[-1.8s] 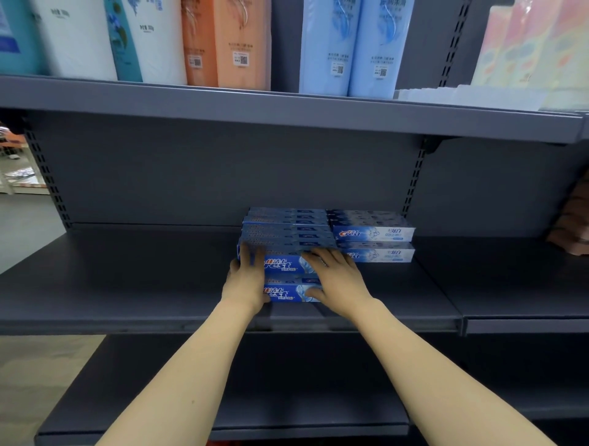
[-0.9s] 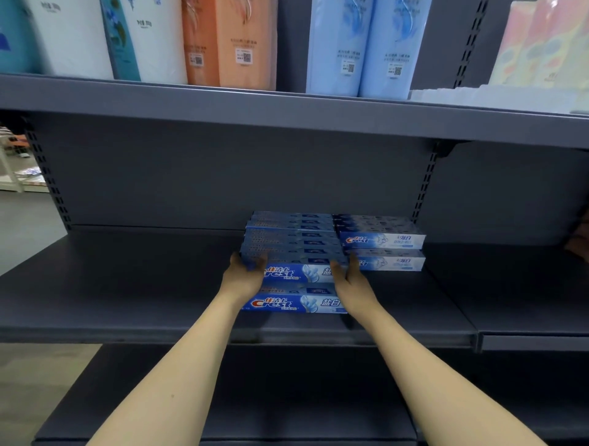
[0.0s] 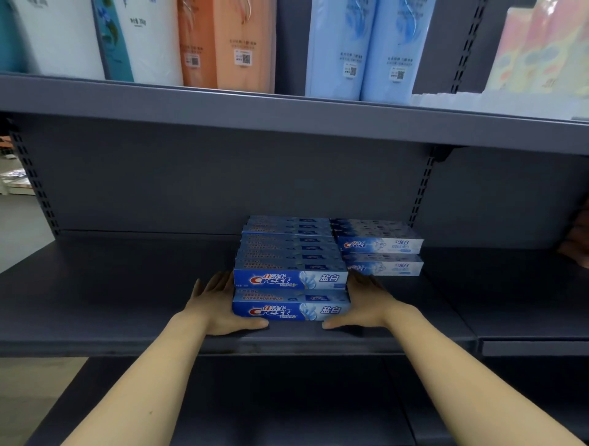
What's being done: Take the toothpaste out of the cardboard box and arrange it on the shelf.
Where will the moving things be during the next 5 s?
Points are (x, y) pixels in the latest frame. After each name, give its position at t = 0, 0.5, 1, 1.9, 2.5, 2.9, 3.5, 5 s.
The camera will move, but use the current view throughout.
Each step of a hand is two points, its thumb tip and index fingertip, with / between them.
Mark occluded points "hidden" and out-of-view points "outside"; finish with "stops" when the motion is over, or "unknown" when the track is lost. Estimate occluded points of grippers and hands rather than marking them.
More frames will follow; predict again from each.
left hand: (268, 318)/(249, 271) (268, 314)/(251, 267) (261, 317)/(244, 269) (245, 318)/(225, 265) (265, 314)/(251, 262) (264, 237)/(234, 216) (312, 253)/(288, 233) (308, 252)/(289, 234)
right hand: (320, 325)/(331, 268) (316, 324)/(326, 268) (327, 319)/(345, 267) (363, 311)/(360, 267) (355, 304)/(340, 274) (369, 277)/(365, 249) (348, 278)/(346, 247) (342, 295)/(338, 259)

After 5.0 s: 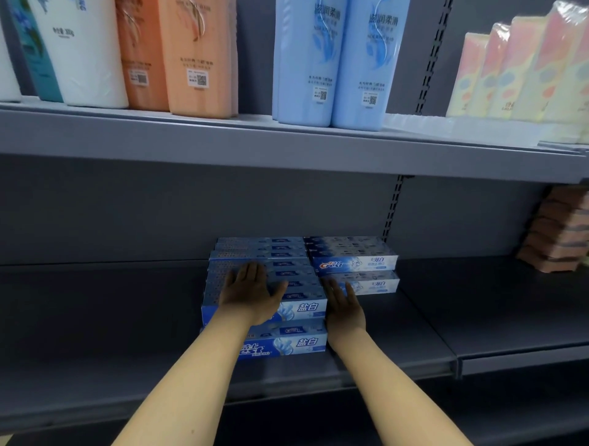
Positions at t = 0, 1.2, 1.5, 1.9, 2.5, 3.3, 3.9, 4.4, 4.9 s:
left hand: (283, 279)/(261, 259) (170, 283)/(176, 252) (208, 288)/(207, 251) (213, 287)/(214, 249) (221, 306)/(211, 267) (198, 266)/(230, 274) (198, 266)/(230, 270) (200, 252)/(231, 257) (198, 252)/(231, 258)
right hand: (320, 320)/(314, 282) (280, 244)/(289, 225) (263, 252)/(275, 235) (260, 260)/(267, 245) (258, 260)/(267, 242) (260, 261)/(267, 247) (260, 256)/(270, 240) (255, 256)/(266, 241) (253, 256)/(264, 242)

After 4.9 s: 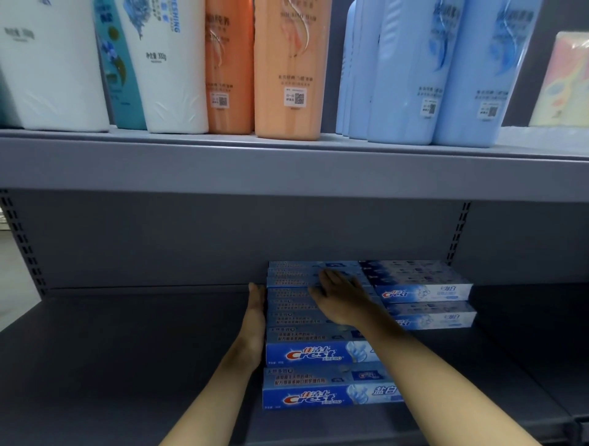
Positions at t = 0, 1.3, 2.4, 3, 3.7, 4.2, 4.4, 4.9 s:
left hand: (256, 281)/(291, 288) (259, 321)/(297, 332) (256, 312)/(248, 303) (403, 281)/(382, 253) (415, 292)/(391, 267) (420, 289)/(396, 264) (464, 305)/(440, 274) outside
right hand: (311, 285)/(319, 268) (393, 301)/(400, 282) (413, 341)/(425, 318) (459, 312)/(466, 288) (470, 309)/(462, 277) (475, 310)/(468, 279) (489, 313)/(488, 285) outside/(568, 420)

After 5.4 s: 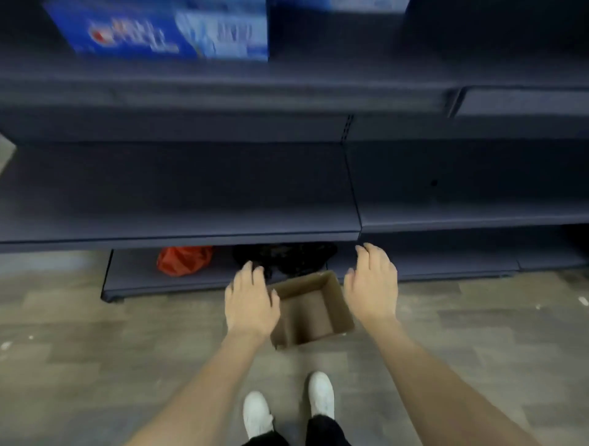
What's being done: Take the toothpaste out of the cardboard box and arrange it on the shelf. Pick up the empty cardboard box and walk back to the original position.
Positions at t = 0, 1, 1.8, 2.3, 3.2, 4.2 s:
small open cardboard box: (309, 310) (304, 309) (141, 381) outside outside outside
left hand: (274, 283)/(261, 258) (268, 322)/(267, 327) outside outside outside outside
right hand: (352, 279)/(358, 259) (346, 311)/(344, 304) (196, 337)/(197, 331) outside outside outside

